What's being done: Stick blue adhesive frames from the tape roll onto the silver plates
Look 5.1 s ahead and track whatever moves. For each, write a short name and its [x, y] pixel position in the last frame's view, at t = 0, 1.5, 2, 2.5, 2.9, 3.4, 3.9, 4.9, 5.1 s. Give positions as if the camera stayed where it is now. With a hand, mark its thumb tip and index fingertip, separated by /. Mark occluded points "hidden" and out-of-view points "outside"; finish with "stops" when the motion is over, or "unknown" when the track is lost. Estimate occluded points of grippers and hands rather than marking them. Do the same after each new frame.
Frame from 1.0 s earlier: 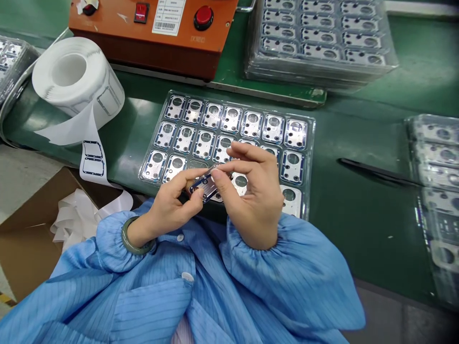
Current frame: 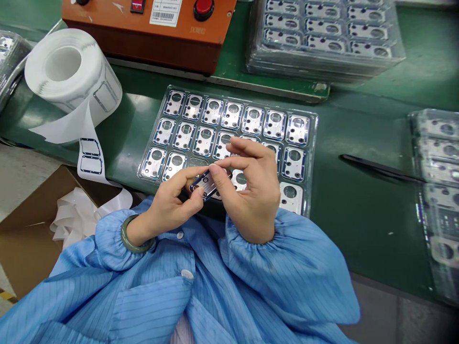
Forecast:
left hand: [203, 190]/[210, 169] [193, 181]/[204, 171] [207, 190]/[209, 179] [207, 189]/[211, 178] [207, 189]/[211, 178] [206, 188]/[209, 178] [202, 188]/[206, 180] [198, 186]/[199, 177] [198, 186]/[201, 179]
right hand: [217, 166]/[216, 165] [208, 187]/[209, 173] [220, 178]/[216, 166] [219, 179]/[218, 177] [220, 177]/[219, 174] [218, 174]/[216, 171] [216, 175]/[214, 173] [209, 186]/[214, 172] [205, 190]/[207, 178]

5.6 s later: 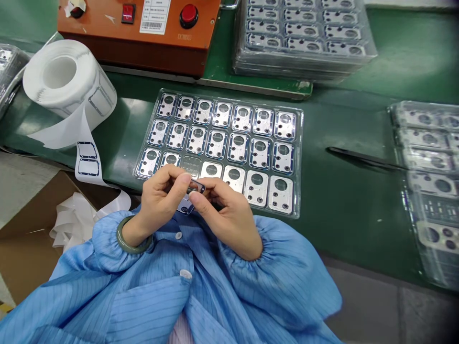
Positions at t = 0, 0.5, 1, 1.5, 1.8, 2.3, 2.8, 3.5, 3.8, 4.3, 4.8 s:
silver plate with blue frame: [189, 196] [191, 199] [190, 198] [190, 196] [190, 195] [192, 197] [192, 199] [186, 190] [186, 190] [179, 187] [178, 176]
left hand: [190, 177]/[190, 186] [192, 177]/[190, 190] [190, 175]/[186, 189] [188, 173]/[185, 188] [189, 172]/[186, 187] [190, 173]/[188, 187] [194, 173]/[188, 189] [181, 166]/[178, 179] [180, 167]/[178, 179] [168, 164]/[171, 176] [166, 154]/[167, 166]
right hand: [190, 194]/[189, 189] [199, 180]/[193, 194] [204, 183]/[196, 190] [199, 189]/[195, 187] [197, 192]/[195, 186] [196, 192]/[197, 189] [194, 196]/[199, 192] [187, 205]/[181, 189] [190, 207]/[181, 188] [183, 206]/[173, 182] [180, 199]/[179, 169]

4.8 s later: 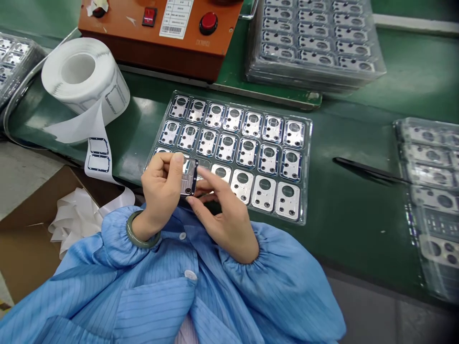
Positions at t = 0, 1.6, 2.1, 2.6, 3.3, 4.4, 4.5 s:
silver plate with blue frame: [187, 177] [199, 171] [199, 171] hidden hidden hidden hidden
white tape roll: [85, 81] [85, 81] [85, 81] [85, 81] [86, 77] [65, 93] [63, 92]
white backing paper strip: [75, 128] [75, 128] [75, 128] [100, 116] [90, 127] [46, 160] [37, 151]
left hand: [181, 154]/[180, 166] [89, 181]/[98, 179] [88, 134]/[76, 121] [108, 118]/[110, 120] [89, 139]/[91, 141] [22, 174]/[16, 172] [55, 158]/[30, 147]

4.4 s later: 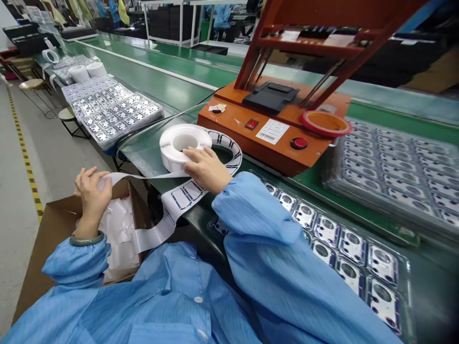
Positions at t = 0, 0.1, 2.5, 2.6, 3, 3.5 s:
white tape roll: [186, 149] [185, 149] [175, 145] [175, 145] [175, 145] [179, 156]
white backing paper strip: [136, 177] [145, 174] [84, 50] [100, 80] [106, 194] [125, 180]
left hand: [114, 178]/[110, 174] [144, 179]/[135, 166] unknown
right hand: [186, 169]/[184, 171] [184, 169]/[181, 171] [201, 43]/[191, 39] [177, 51]/[163, 39] [126, 159]/[116, 157] [171, 143]/[175, 142]

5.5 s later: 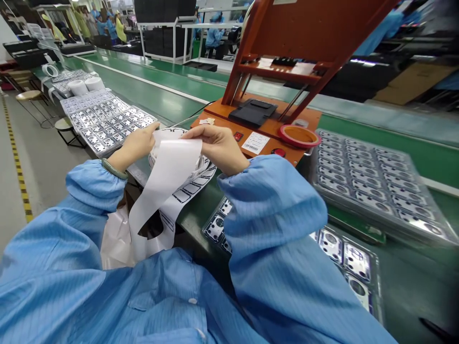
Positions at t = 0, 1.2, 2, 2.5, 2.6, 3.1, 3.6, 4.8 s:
white backing paper strip: [165, 177] [157, 187] [153, 180] [125, 160] [126, 160] [130, 161] [157, 167] [101, 181]
left hand: [155, 139]/[160, 128] [169, 129]/[170, 126] [155, 133]/[155, 132] [127, 159]/[126, 153] [118, 157]/[119, 152] [64, 142]/[43, 113] [175, 171]/[175, 172] [56, 167]/[59, 167]
right hand: [182, 146]/[182, 141] [192, 152]/[183, 149] [188, 144]/[179, 130] [171, 173]/[171, 169] [172, 171]/[173, 171] [173, 171]/[176, 173] [174, 174]/[178, 177] [184, 171]/[184, 168]

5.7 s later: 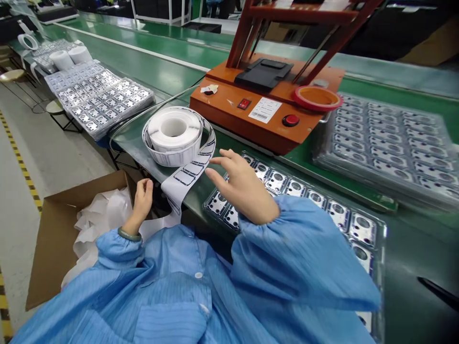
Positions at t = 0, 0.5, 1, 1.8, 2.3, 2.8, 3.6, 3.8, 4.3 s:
blue adhesive frame: hidden hidden hidden [178, 212] [182, 215] [183, 221] [207, 238] [238, 220] [286, 249]
left hand: [149, 184]/[148, 179] [140, 205]/[136, 204] [148, 194]/[144, 189] [166, 220]/[169, 217] [169, 221]/[176, 218] [174, 226]/[180, 225] [155, 206]/[149, 212] [156, 196]/[154, 189] [259, 243]/[257, 238]
right hand: [208, 170]/[207, 163] [215, 201]/[210, 195] [206, 204]/[202, 200] [179, 224]/[183, 217] [188, 221]/[188, 219] [190, 220]/[187, 216] [207, 241]/[206, 241] [241, 234]/[242, 231] [289, 261]/[284, 258]

